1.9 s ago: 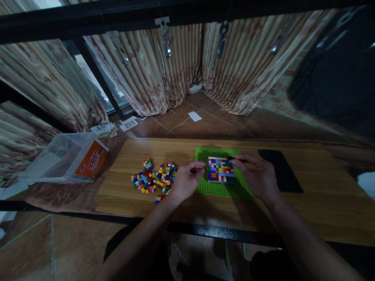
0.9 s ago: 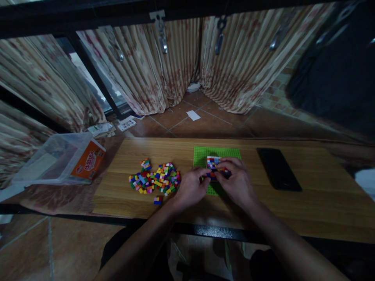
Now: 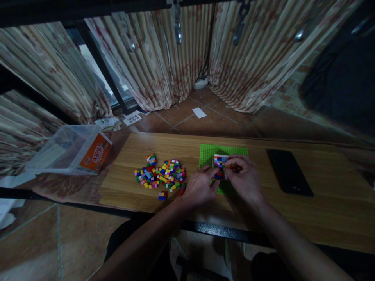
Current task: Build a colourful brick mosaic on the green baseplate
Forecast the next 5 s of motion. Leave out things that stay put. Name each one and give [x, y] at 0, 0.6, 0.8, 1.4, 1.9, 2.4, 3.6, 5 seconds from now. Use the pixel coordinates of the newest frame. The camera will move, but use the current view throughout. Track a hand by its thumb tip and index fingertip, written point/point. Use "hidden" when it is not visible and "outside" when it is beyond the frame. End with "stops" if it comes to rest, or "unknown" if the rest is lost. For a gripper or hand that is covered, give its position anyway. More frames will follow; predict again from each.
small red brick: hidden hidden [182, 192] [185, 192] [209, 177] [216, 173] [220, 177] [217, 174]
left hand: [218, 181]/[220, 171] [204, 177]/[209, 174] [182, 180]/[188, 178] [180, 188]/[185, 192] [205, 180]/[206, 180] [216, 176]/[218, 179] [219, 184]/[226, 174] [214, 177]/[220, 166]
right hand: [227, 167]/[225, 166] [227, 168]/[224, 167] [232, 166]/[231, 165] [232, 166]/[231, 166] [212, 180]/[210, 178] [220, 174]/[216, 174] [228, 171]/[224, 172] [221, 175]/[218, 172]

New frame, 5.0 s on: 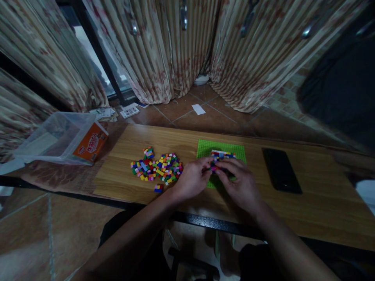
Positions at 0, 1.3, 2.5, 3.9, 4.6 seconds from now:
left hand: [210, 171]/[217, 161] [210, 178]/[219, 169] [211, 179]/[217, 169] [214, 166]/[213, 160] [210, 171]/[217, 167]

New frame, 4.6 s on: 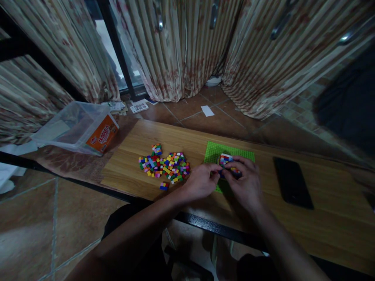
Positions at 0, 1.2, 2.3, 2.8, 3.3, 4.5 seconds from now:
left hand: [218, 174]/[225, 171] [220, 178]/[225, 170] [180, 173]/[177, 172] [206, 169]/[207, 172] [221, 171]/[222, 173] [219, 171]/[224, 163]
right hand: [225, 170]/[224, 167] [229, 166]/[228, 164] [237, 163]/[236, 162] [236, 165]/[233, 164] [237, 167]/[232, 166] [228, 168]/[227, 167]

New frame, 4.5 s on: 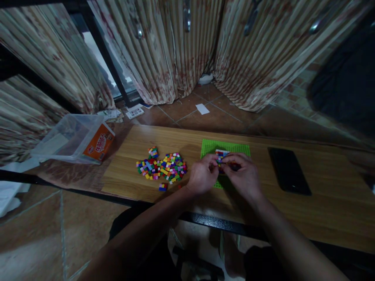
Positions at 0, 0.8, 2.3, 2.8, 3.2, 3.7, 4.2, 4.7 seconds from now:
small yellow-orange brick: hidden hidden [198, 166] [204, 158] hidden hidden hidden hidden
left hand: [215, 167]/[219, 159] [198, 151]/[200, 143] [197, 161]/[201, 162] [202, 159]/[205, 161] [203, 158]/[207, 160] [206, 170]/[212, 166] [211, 174]/[218, 167] [213, 176]/[218, 174]
right hand: [223, 163]/[222, 162] [234, 160]/[232, 160] [193, 169]/[195, 169] [203, 162]/[201, 161] [215, 160]/[211, 158] [219, 163]/[214, 163] [220, 162]/[217, 162] [221, 160]/[220, 162]

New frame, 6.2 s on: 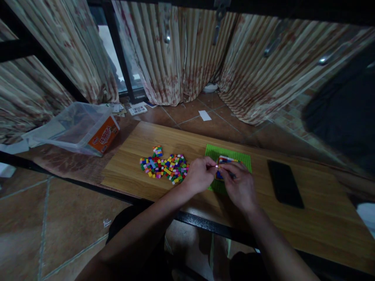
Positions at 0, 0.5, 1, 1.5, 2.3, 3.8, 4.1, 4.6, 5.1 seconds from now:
small pink brick: hidden hidden hidden hidden hidden hidden [216, 169] [219, 171] [244, 177]
left hand: [216, 168]/[218, 169] [212, 173]/[217, 169] [216, 179]/[219, 175] [216, 180]/[219, 177] [219, 182]/[218, 177] [212, 173]/[215, 164] [213, 172]/[220, 159] [215, 175]/[221, 165] [211, 173]/[217, 166]
right hand: [220, 168]/[217, 168] [222, 170]/[219, 170] [224, 170]/[223, 173] [225, 168]/[223, 171] [224, 168]/[223, 171] [234, 165]/[231, 165] [224, 170]/[220, 165] [224, 171]/[218, 171] [247, 180]/[243, 180]

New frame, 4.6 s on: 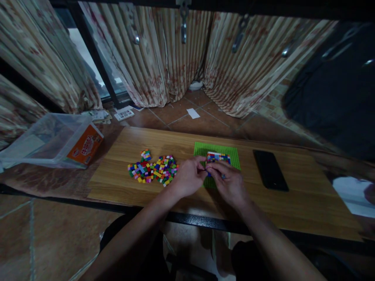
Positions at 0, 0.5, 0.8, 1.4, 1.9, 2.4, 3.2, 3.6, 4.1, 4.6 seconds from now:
dark blue brick: hidden [203, 170] [202, 170] [202, 167] [206, 166] [213, 169] hidden hidden hidden hidden
small pink brick: [207, 168] [232, 170] [231, 171] [230, 172] [230, 170] [224, 171] hidden hidden hidden hidden
left hand: [204, 172]/[209, 162] [200, 171]/[206, 163] [200, 171]/[206, 164] [199, 170]/[205, 163] [204, 168]/[210, 163] [209, 170]/[215, 163] [217, 181]/[220, 175] [219, 187]/[221, 173] stops
right hand: [212, 168]/[207, 168] [234, 173]/[232, 173] [233, 173]/[231, 174] [230, 173]/[231, 174] [229, 172]/[230, 174] [226, 170]/[223, 168] [228, 173]/[226, 172] [230, 170]/[230, 169] stops

